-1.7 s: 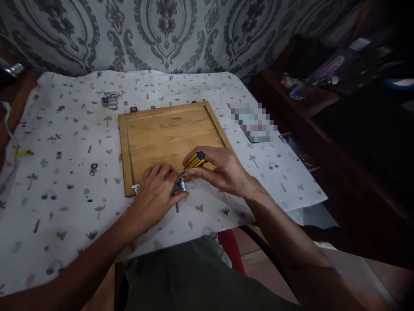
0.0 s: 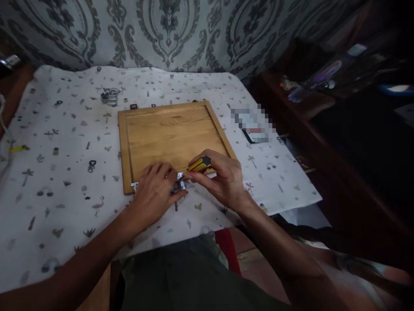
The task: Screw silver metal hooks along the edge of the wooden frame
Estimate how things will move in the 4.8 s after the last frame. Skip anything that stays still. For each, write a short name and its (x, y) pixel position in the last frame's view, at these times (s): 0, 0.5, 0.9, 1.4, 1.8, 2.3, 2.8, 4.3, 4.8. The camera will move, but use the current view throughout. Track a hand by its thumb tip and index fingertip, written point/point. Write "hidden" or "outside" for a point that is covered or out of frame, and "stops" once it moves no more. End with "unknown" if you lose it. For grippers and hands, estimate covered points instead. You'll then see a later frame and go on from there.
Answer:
yellow and black screwdriver: (199, 165) (196, 166) (195, 163) (197, 170) (195, 170) (196, 168) (245, 152) (244, 137) (236, 144)
left hand: (183, 190)/(177, 178) (185, 187)/(178, 178) (185, 188)/(177, 179) (183, 189)/(176, 180) (184, 189)/(177, 179) (184, 189)/(177, 179) (184, 190)/(176, 179) (105, 110)/(97, 104) unknown
right hand: (185, 170)/(193, 174) (179, 174)/(189, 167) (187, 170)/(184, 164) (187, 175)/(187, 172) (183, 175)/(187, 172) (183, 172)/(189, 175) (242, 145)/(238, 150) (241, 141)/(234, 146) (231, 141)/(228, 142)

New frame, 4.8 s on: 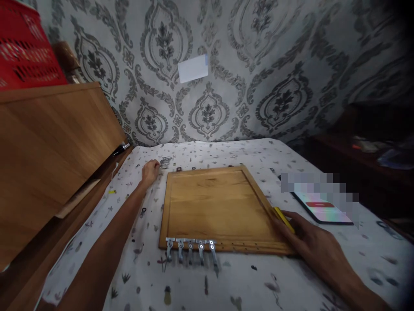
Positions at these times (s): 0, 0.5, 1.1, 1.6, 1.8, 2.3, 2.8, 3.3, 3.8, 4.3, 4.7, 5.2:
yellow and black screwdriver: (284, 220) (279, 215) (273, 210) (286, 228) stops
silver metal hook: hidden hidden (170, 169) (218, 232) (228, 251) (248, 253) (241, 252) (239, 252) (238, 252) (239, 254) (232, 261) (225, 254)
right hand: (274, 216)/(275, 215) (274, 215)/(274, 216) (279, 215)/(278, 211) (251, 259)/(242, 237) (239, 273)/(231, 257) (250, 269)/(252, 268) (245, 270)/(249, 270) (243, 271)/(247, 272) (241, 270)/(246, 273) (242, 272)/(247, 275) (232, 274)/(238, 280) (225, 267)/(228, 275)

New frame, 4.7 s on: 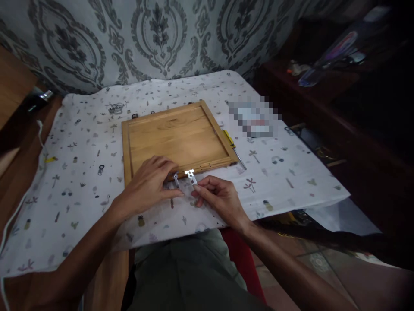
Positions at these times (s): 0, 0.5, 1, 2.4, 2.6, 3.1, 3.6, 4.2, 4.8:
right hand: (192, 187)/(197, 189) (187, 185)/(190, 189) (185, 184)/(188, 190) (192, 183)/(190, 191) (192, 184)/(189, 192) (192, 186)/(189, 193) (190, 184)/(188, 193) (190, 184)/(189, 194) (196, 180)/(189, 169)

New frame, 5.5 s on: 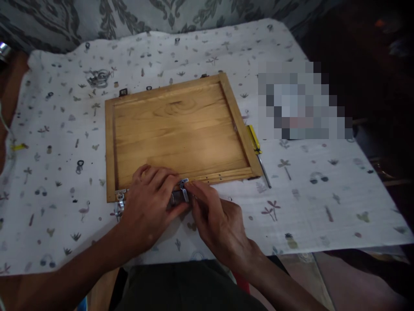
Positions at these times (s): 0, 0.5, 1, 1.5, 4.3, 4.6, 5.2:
left hand: (183, 197)/(180, 183) (184, 197)/(182, 187) (186, 198)/(181, 186) (188, 199)/(181, 185) (197, 198)/(193, 176) (196, 195)/(189, 179) (192, 201)/(179, 187)
right hand: (196, 197)/(188, 182) (197, 199)/(187, 183) (212, 198)/(209, 181) (209, 198)/(206, 182) (86, 96)/(92, 91) unknown

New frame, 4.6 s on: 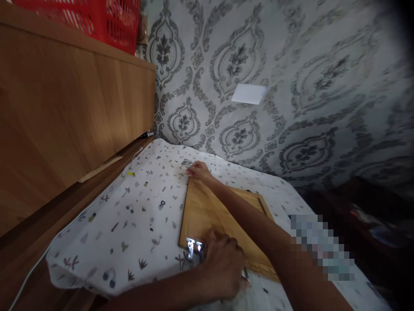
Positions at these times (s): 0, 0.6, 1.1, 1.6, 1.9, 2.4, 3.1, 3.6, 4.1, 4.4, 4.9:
yellow and black screwdriver: (302, 263) (302, 263) (302, 263) (302, 263) (302, 263) (302, 263) (302, 263) (302, 263) (302, 268) (315, 275) (319, 272)
left hand: (251, 283)/(240, 263) (251, 286)/(238, 264) (243, 279)/(235, 265) (244, 280)/(235, 263) (245, 281)/(236, 261) (243, 280)/(240, 259) (243, 282)/(234, 263) (239, 276)/(234, 267) (241, 280)/(234, 266) stops

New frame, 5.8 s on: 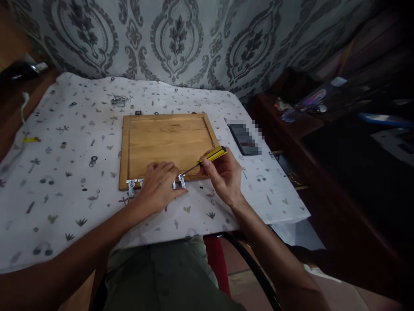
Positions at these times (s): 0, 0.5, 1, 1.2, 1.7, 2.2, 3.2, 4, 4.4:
yellow and black screwdriver: (206, 160) (195, 160) (186, 158) (190, 154) (195, 153) (193, 155) (196, 151) (171, 151) (175, 149)
right hand: (202, 158)/(205, 159) (183, 164)/(195, 163) (178, 163)/(185, 157) (180, 160)/(192, 151) (184, 160)/(197, 152) (180, 163)/(195, 153) (191, 151)/(197, 147) (158, 140)/(157, 141) (107, 112)/(109, 106)

